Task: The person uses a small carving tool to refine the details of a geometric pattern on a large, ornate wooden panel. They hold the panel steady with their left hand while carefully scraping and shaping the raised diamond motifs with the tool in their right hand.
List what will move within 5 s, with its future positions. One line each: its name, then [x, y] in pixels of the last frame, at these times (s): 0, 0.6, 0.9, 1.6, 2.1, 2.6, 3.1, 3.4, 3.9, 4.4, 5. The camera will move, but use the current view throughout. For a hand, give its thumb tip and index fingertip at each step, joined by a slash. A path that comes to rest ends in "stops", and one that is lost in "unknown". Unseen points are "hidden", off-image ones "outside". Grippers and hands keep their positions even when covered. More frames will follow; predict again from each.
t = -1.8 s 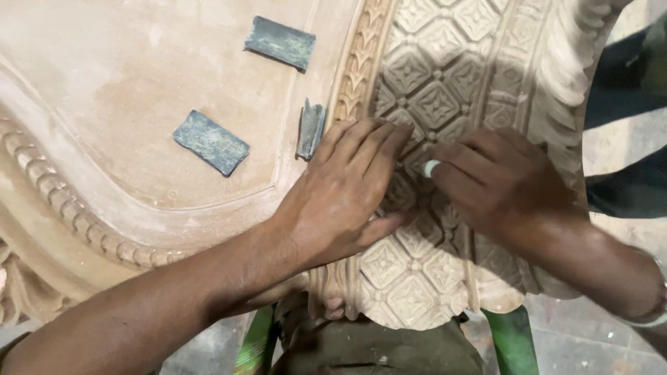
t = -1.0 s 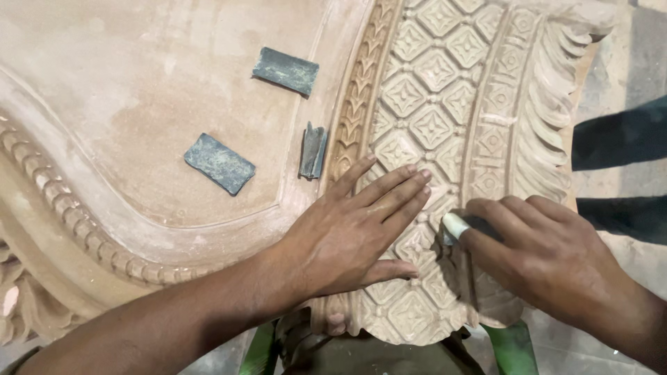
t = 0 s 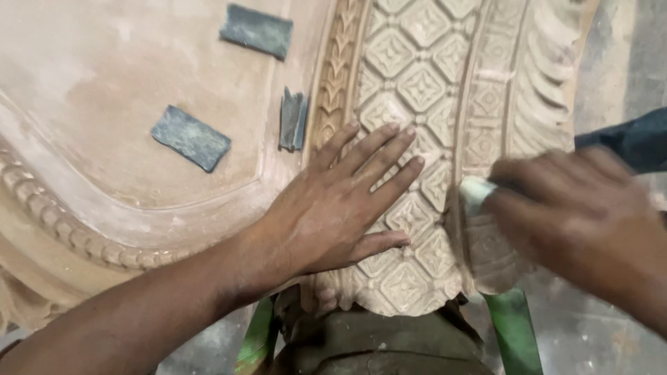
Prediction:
small dark folded sandpaper tool: [488, 198] [464, 195] [467, 196] [449, 192] [471, 172] [515, 136] [432, 154] [478, 110] [490, 186] [500, 191] [445, 271]
left hand: [406, 243]/[413, 164] [408, 244]/[416, 164] [412, 243]/[418, 162] [409, 238]/[413, 161] [406, 242]/[409, 158] [409, 244]/[419, 169] [407, 243]/[414, 174] [400, 243]/[414, 175] [395, 247]/[406, 171] [387, 278]/[395, 152] [396, 269]/[388, 152]
right hand: [481, 218]/[473, 194] [471, 213]/[465, 197] [474, 211]/[460, 194] [502, 200]/[477, 185] [483, 194]/[467, 182] [496, 175]/[497, 160] [463, 157]/[469, 153] [499, 142]/[506, 123] [478, 230]/[458, 212] [493, 227]/[496, 212] [465, 285]/[467, 266]

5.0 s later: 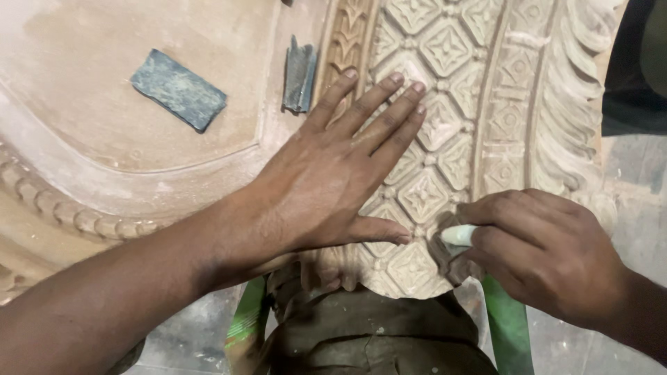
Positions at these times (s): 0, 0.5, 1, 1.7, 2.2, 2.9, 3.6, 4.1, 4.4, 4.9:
small dark folded sandpaper tool: [456, 246] hidden hidden hidden hidden hidden hidden [495, 258] [490, 260] [481, 264]
left hand: [409, 243]/[411, 112] [409, 239]/[411, 112] [405, 235]/[409, 110] [408, 243]/[415, 121] [409, 240]/[420, 122] [408, 235]/[427, 125] [401, 244]/[423, 127] [406, 241]/[425, 130] [404, 243]/[420, 131] [404, 240]/[426, 128]
right hand: [476, 262]/[482, 243] [474, 272]/[468, 257] [482, 240]/[476, 229] [475, 250]/[475, 233] [477, 264]/[470, 250] [471, 243]/[477, 232] [480, 244]/[482, 228] [517, 282]/[499, 259] [500, 290]/[484, 266] [524, 310]/[489, 275]

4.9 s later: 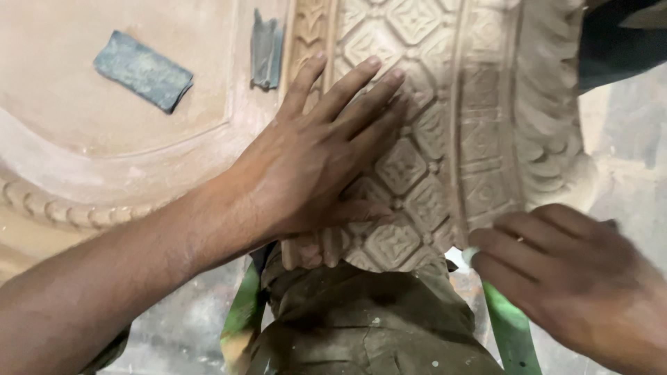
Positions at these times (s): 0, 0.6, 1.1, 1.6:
small dark folded sandpaper tool: [467, 241] [456, 246] [479, 219] [502, 192]
left hand: [388, 220]/[405, 106] [393, 192]/[400, 105] [393, 157]/[392, 103] [329, 65]/[364, 19]
right hand: [510, 284]/[474, 251] [454, 282]/[458, 263] [466, 286]/[446, 272] [488, 212]/[502, 184]

